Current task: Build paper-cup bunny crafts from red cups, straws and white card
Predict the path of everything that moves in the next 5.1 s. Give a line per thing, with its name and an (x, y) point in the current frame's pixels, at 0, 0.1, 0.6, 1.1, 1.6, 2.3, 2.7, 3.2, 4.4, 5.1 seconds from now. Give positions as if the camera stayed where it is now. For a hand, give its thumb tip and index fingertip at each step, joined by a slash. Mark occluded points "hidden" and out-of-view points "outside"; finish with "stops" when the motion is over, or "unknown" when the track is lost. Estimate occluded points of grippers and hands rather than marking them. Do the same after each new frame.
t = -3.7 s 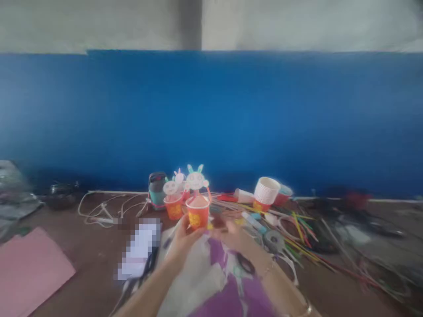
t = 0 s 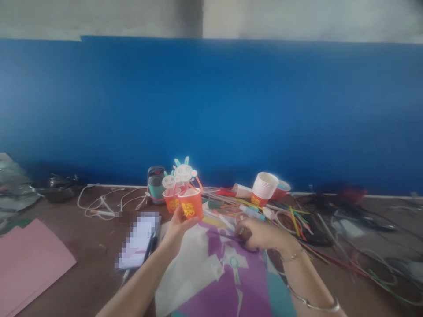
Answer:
red cup with straw handle and green-eared bunny: (191, 204) (192, 205) (200, 211) (201, 211) (202, 212) (203, 215) (203, 214) (200, 211) (197, 208) (203, 213)
black-handled scissors: (238, 235) (238, 233) (219, 235) (220, 237) (221, 237) (221, 238) (221, 239) (219, 239) (227, 241) (222, 245)
left hand: (198, 218)/(193, 203) (198, 218)/(193, 203) (207, 226)/(201, 204) (207, 227)/(203, 207) (208, 228)/(203, 210) (209, 231)/(204, 211) (209, 231)/(204, 210) (207, 226)/(203, 209) (203, 222)/(197, 208) (205, 228)/(199, 210)
right hand: (251, 244)/(238, 236) (248, 246)/(233, 237) (224, 244)/(218, 242) (224, 244)/(218, 245) (223, 243)/(218, 244) (226, 245)/(221, 245) (225, 246)/(220, 246) (220, 245)/(216, 244) (231, 245)/(228, 234) unknown

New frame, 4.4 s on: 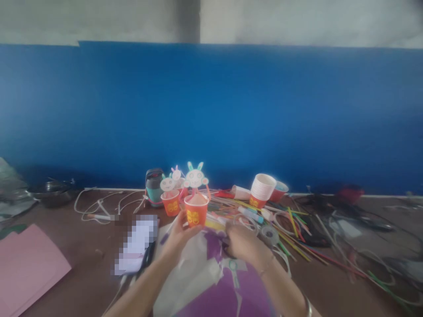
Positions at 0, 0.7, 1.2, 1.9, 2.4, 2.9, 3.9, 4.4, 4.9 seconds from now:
red cup with straw handle and green-eared bunny: (196, 210) (202, 216) (202, 202) (191, 187) stops
left hand: (202, 225)/(196, 210) (205, 230)/(198, 213) (199, 226)/(191, 212) (189, 226)/(191, 217) (191, 223)/(192, 218) (191, 223)/(194, 220) (202, 236)/(205, 236) (204, 239)/(207, 242) (204, 238)/(209, 236)

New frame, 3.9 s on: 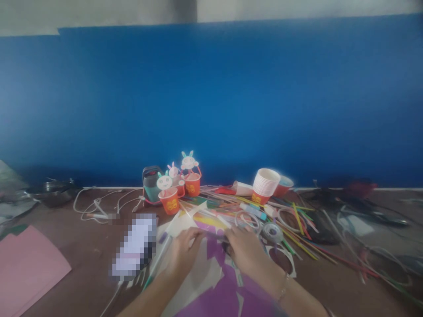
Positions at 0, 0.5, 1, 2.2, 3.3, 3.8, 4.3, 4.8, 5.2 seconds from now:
plain red paper cup with yellow print: hidden hidden (265, 180) (239, 167) (192, 223) (190, 225) (188, 226) (206, 223) (197, 223)
left hand: (201, 235)/(205, 234) (204, 238)/(206, 240) (203, 237)/(208, 234) (199, 232)/(201, 233) (186, 218)/(192, 214) unknown
right hand: (232, 245)/(224, 242) (232, 225)/(230, 221) (258, 192)/(256, 186) (253, 175)/(253, 179) (214, 223)/(211, 221) (226, 247)/(220, 243) (225, 246)/(222, 245) (217, 223)/(209, 218) (216, 220)/(212, 228)

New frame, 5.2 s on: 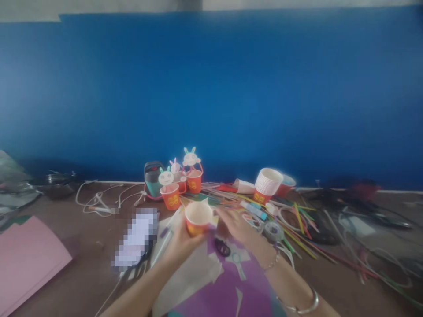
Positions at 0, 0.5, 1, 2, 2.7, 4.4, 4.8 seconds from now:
black-handled scissors: (221, 244) (221, 244) (221, 244) (221, 244) (221, 244) (208, 247) (204, 247)
plain red paper cup with yellow print: (198, 219) (187, 216) (191, 220) (186, 216) (186, 217) (175, 209) (176, 209)
left hand: (208, 231)/(199, 207) (183, 211)/(197, 212) (186, 218)/(197, 219) (186, 212)/(190, 207) (185, 213)/(192, 209) (172, 204)/(179, 202) (176, 204)/(179, 202)
right hand: (217, 217)/(213, 225) (219, 226)/(213, 225) (210, 218)/(213, 226) (227, 222)/(224, 228) (222, 208)/(226, 222) (207, 231)/(201, 245) (200, 231)/(211, 251)

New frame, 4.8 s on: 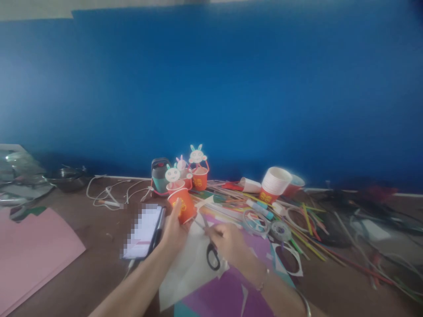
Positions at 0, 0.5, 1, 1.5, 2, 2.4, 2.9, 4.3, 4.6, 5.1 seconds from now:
black-handled scissors: (212, 243) (226, 259) (230, 232) (236, 231) (238, 234) (239, 236) (238, 239) (225, 253) stops
plain red paper cup with yellow print: (182, 205) (185, 204) (200, 213) (200, 217) (200, 219) (201, 226) (204, 216) stops
left hand: (182, 200)/(185, 199) (181, 201)/(187, 199) (206, 222)/(201, 204) (207, 230)/(204, 207) (206, 228)/(203, 207) (206, 227)/(199, 215) (201, 220)/(203, 222) stops
right hand: (206, 228)/(216, 247) (209, 239)/(215, 250) (222, 220)/(224, 224) (231, 227)/(229, 231) (232, 228)/(232, 234) (231, 228)/(237, 233) (229, 230)/(237, 235) (218, 238)/(213, 237) stops

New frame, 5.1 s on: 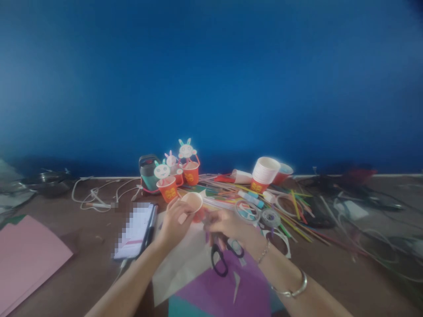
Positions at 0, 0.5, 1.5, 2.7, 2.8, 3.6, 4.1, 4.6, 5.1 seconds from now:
black-handled scissors: (217, 246) (218, 244) (220, 242) (224, 230) (220, 228) (220, 240) stops
plain red paper cup with yellow print: (194, 208) (193, 208) (190, 205) (203, 217) (198, 212) (182, 209) (187, 213) (209, 230) (194, 221)
left hand: (192, 212)/(193, 215) (193, 213)/(195, 217) (190, 210)/(192, 212) (208, 232)/(199, 199) (205, 222)/(198, 201) (186, 208)/(181, 198) (192, 213)/(188, 200) (212, 246)/(211, 218) (194, 217)/(197, 204)

